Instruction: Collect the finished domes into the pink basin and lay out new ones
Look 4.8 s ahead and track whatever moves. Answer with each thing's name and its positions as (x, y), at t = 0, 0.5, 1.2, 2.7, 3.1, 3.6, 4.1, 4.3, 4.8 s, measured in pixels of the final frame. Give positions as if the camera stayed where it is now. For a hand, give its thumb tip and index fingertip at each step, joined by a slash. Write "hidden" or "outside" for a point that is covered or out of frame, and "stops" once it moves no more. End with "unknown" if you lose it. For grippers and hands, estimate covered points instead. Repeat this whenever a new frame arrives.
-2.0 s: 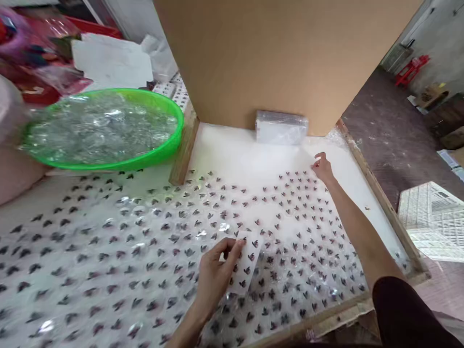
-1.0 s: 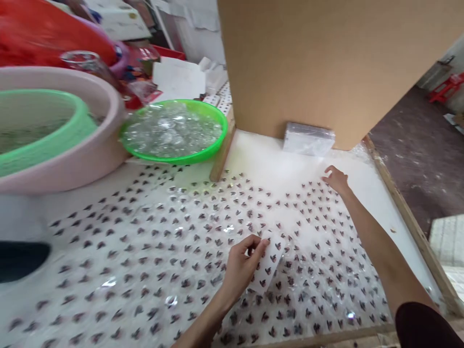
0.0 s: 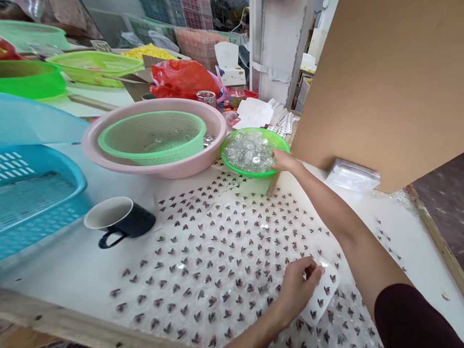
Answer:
handful of clear plastic domes: hidden (270, 157) (313, 191) (323, 213) (324, 214) (322, 206) (313, 200) (306, 199) (327, 198)
right hand: (273, 169)/(271, 159) (272, 162)/(272, 158) (311, 185)/(313, 185) (321, 217)/(319, 214) (321, 213)/(321, 216) (319, 206)/(315, 202) (312, 199)/(307, 198) (306, 203)/(299, 202) (325, 197)/(322, 194)

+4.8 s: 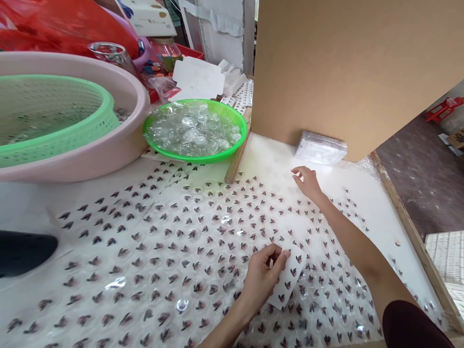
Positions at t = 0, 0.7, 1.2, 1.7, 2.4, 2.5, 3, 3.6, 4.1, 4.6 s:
white sticker sheet: (287, 277) (287, 278) (287, 279) (288, 279) (287, 279) (288, 279) (287, 279) (286, 279) (279, 271) (278, 262)
handful of clear plastic domes: (295, 178) (302, 187) (293, 195) (301, 183) (278, 174) (276, 175) (270, 170) (274, 161) (286, 159) (285, 186)
left hand: (288, 250)/(280, 268) (289, 251)/(282, 268) (288, 251)/(282, 268) (289, 252)/(282, 269) (287, 252)/(280, 268) (287, 252)/(280, 268) (288, 251)/(280, 268) (287, 250)/(280, 267) (278, 242)/(272, 260) (273, 238)/(270, 254)
right hand: (293, 177)/(289, 174) (302, 187)/(297, 187) (290, 197)/(288, 194) (298, 181)/(297, 179) (277, 175)/(275, 173) (275, 177)/(272, 177) (269, 172)/(266, 168) (274, 162)/(269, 160) (285, 160)/(282, 158) (284, 189)/(279, 188)

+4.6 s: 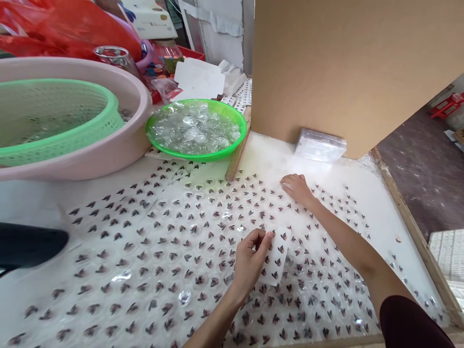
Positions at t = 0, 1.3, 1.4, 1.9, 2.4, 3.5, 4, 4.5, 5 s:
white sticker sheet: (276, 256) (263, 267) (264, 266) (272, 265) (271, 265) (268, 265) (269, 262) (264, 270) (267, 272)
left hand: (271, 232)/(268, 248) (267, 231)/(262, 246) (268, 231)/(265, 246) (274, 234)/(271, 246) (274, 234)/(271, 247) (269, 231)/(267, 244) (269, 232)/(269, 234) (271, 232)/(267, 245) (269, 231)/(267, 246)
right hand: (284, 186)/(279, 185) (277, 228)/(278, 213) (273, 230)/(277, 210) (301, 188)/(310, 178) (296, 192)/(295, 180) (300, 187)/(299, 188) (275, 230)/(276, 233) (271, 227)/(272, 209) (285, 179)/(290, 169)

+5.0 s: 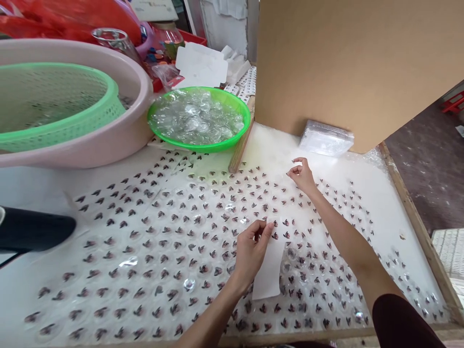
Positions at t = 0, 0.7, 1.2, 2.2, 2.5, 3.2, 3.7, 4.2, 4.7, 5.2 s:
white sticker sheet: (270, 264) (270, 266) (269, 264) (265, 264) (263, 263) (265, 260) (263, 260) (263, 261) (261, 262) (260, 255)
left hand: (272, 224)/(269, 238) (274, 225)/(272, 239) (271, 222)/(268, 236) (269, 221)/(266, 235) (270, 223)/(269, 235) (271, 223)/(268, 238) (270, 223)/(266, 238) (270, 223)/(266, 238) (270, 223)/(268, 238) (264, 218)/(264, 230)
right hand: (289, 172)/(294, 162) (284, 171)/(283, 173) (279, 176)/(277, 174) (285, 213)/(284, 215) (273, 216)/(275, 196) (300, 168)/(299, 156) (292, 156)/(285, 142) (290, 164)/(290, 167) (291, 165)/(290, 163) (273, 217)/(275, 213)

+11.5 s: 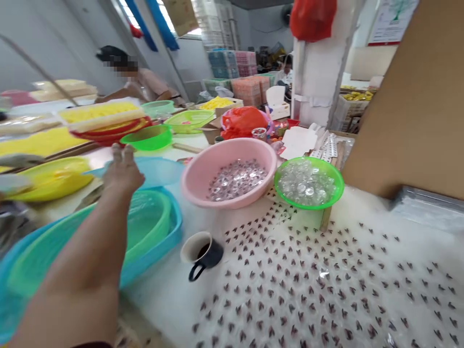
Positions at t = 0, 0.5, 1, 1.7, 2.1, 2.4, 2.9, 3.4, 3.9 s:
light blue plastic scoop: (149, 171) hidden hidden outside outside outside (446, 288) (451, 317) (440, 321)

